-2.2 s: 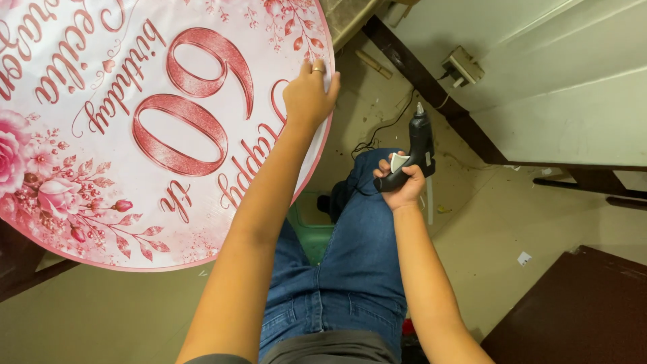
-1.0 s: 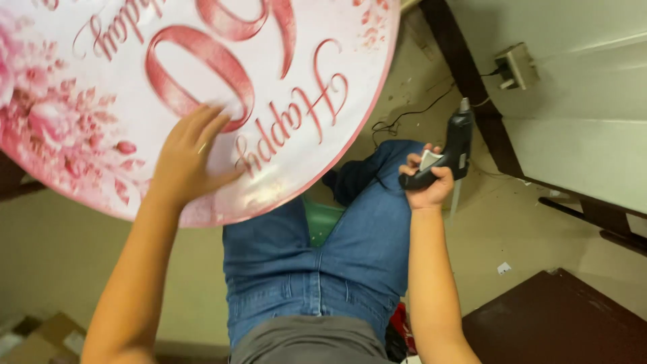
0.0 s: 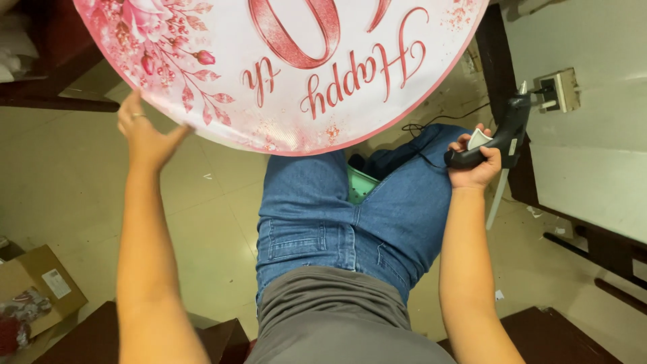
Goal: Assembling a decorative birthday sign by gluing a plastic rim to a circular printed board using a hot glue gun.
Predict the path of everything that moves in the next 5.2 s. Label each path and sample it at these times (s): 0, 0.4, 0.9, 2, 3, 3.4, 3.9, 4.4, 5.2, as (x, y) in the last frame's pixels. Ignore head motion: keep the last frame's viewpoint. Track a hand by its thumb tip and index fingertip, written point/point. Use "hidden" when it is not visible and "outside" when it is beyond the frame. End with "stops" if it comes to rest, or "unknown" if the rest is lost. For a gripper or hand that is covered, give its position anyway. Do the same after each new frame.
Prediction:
round pink floral birthday sign: (278, 45) (269, 37) (263, 40) (278, 37) (277, 30) (273, 15) (272, 9) (270, 8) (263, 3)
black hot glue gun: (508, 133) (501, 136) (501, 135) (502, 157) (472, 118) (473, 133) stops
left hand: (194, 129)/(150, 90) (145, 97)/(159, 97) (201, 173)/(209, 168) (297, 43)/(286, 13) (126, 110)/(128, 108) (104, 62)/(88, 53) (114, 82)/(115, 81) (149, 92)/(143, 89) outside
right hand: (485, 149)/(490, 129) (479, 151)/(481, 133) (479, 150)/(481, 132) (474, 179)/(481, 138) (450, 142)/(449, 111) (451, 153)/(452, 126) (453, 157)/(456, 135) stops

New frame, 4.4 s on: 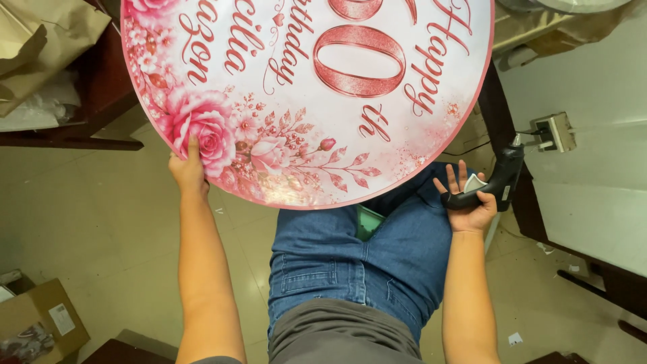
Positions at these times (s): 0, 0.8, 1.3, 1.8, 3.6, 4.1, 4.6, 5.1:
round pink floral birthday sign: (305, 59) (297, 53) (292, 69) (290, 67) (287, 63) (287, 78) (305, 28) (305, 50)
black hot glue gun: (504, 178) (504, 177) (494, 172) (492, 182) (490, 167) (489, 177) (499, 193) (502, 200)
left hand: (194, 135)/(187, 132) (173, 36)/(143, 32) (126, 84)/(109, 75) (128, 92)/(106, 81) unknown
right hand: (481, 194)/(481, 174) (481, 193)/(482, 173) (473, 190)/(473, 171) (471, 199)/(471, 180) (478, 185)/(471, 171) (478, 194)/(470, 181) (485, 211)/(479, 194) (485, 221)/(483, 202)

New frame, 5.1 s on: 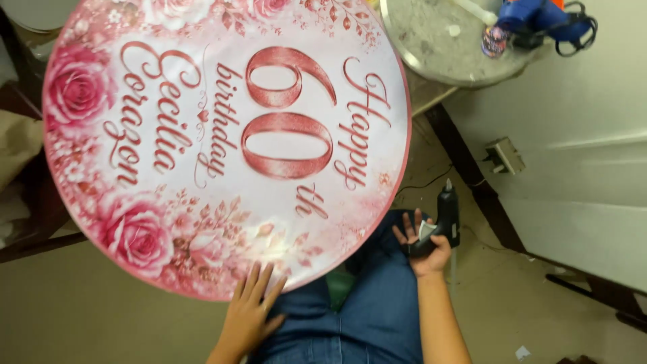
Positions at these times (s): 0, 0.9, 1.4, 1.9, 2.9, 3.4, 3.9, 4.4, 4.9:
round pink floral birthday sign: (233, 123) (231, 134) (235, 171) (226, 124) (232, 128) stops
black hot glue gun: (446, 217) (446, 210) (445, 210) (446, 212) (432, 195) (425, 162) stops
left hand: (283, 316)/(283, 275) (268, 285)/(283, 265) (294, 326)/(305, 301) (335, 245)/(325, 215) (331, 223)/(326, 219) stops
right hand: (435, 240)/(430, 222) (432, 226)/(431, 207) (432, 225)/(429, 205) (433, 226)/(428, 211) (410, 213)/(412, 201) (407, 177)/(409, 175) (409, 177)/(409, 176) stops

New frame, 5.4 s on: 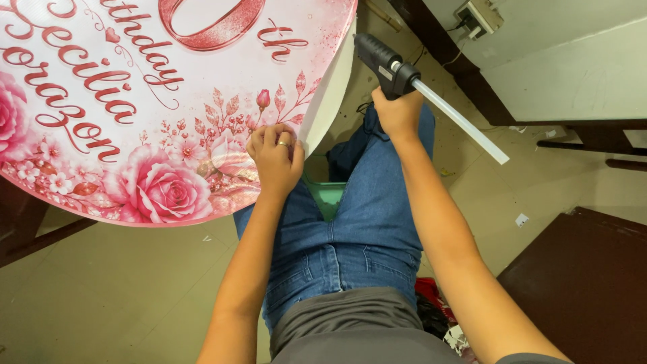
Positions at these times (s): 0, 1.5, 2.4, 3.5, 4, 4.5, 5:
round pink floral birthday sign: (154, 56) (155, 69) (156, 74) (154, 80) (155, 81) (156, 79) (159, 77)
black hot glue gun: (387, 67) (377, 127) (364, 154) (364, 157) (373, 150) (384, 127) (393, 104)
right hand: (379, 87)/(384, 87) (374, 147)/(379, 145) (363, 174)/(369, 170) (365, 179)/(368, 173) (372, 172)/(379, 168) (383, 150)/(389, 147) (390, 126)/(397, 125)

